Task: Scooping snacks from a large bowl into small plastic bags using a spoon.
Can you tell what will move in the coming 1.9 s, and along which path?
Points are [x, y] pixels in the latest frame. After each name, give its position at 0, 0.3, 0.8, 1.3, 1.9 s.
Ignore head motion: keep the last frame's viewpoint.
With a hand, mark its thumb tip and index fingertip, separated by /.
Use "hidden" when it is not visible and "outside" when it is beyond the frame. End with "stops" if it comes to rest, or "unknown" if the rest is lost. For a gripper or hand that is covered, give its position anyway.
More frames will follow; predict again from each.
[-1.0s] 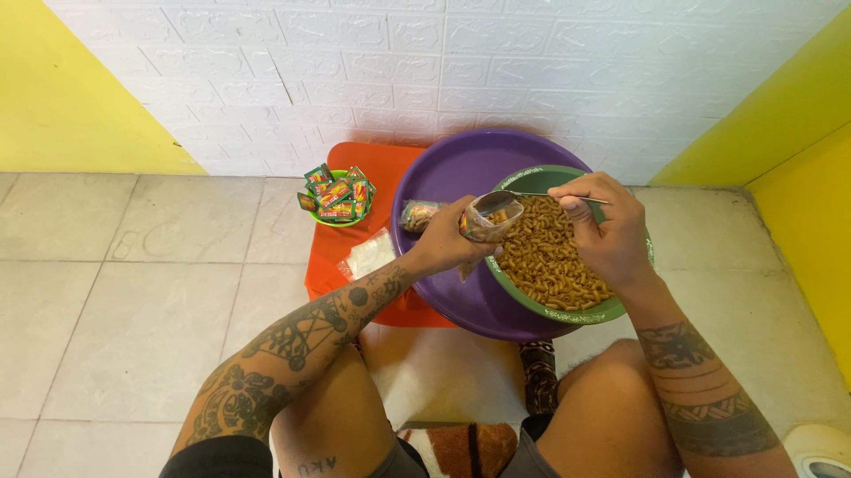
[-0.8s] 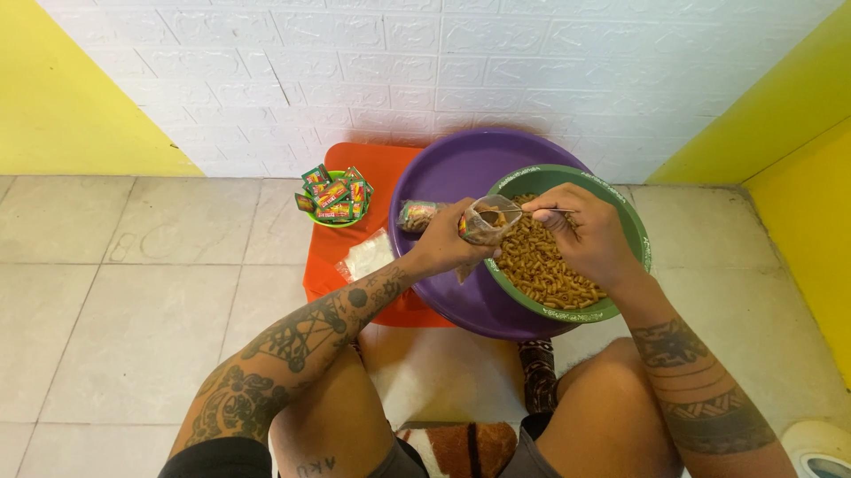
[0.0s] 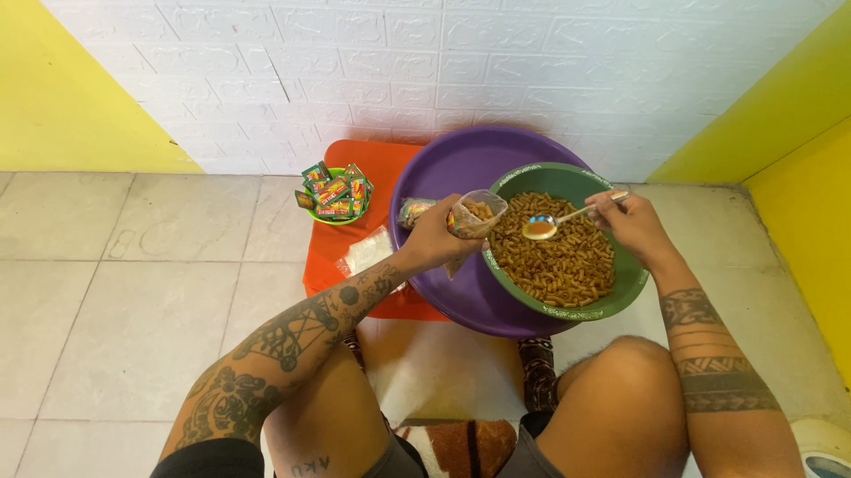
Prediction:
metal spoon: [572, 215] [565, 254] [594, 235] [619, 194] [559, 194]
open small clear plastic bag of snacks: [473, 218] [467, 216] [468, 210] [472, 218] [493, 227]
left hand: [486, 246]/[479, 211] [481, 245]/[472, 211] [481, 237]/[470, 205] [484, 245]/[472, 218] [501, 256]/[489, 230]
right hand: [601, 193]/[590, 201] [578, 236]/[574, 243] [621, 213]/[605, 222] [668, 174]/[643, 187] [600, 165]/[579, 182]

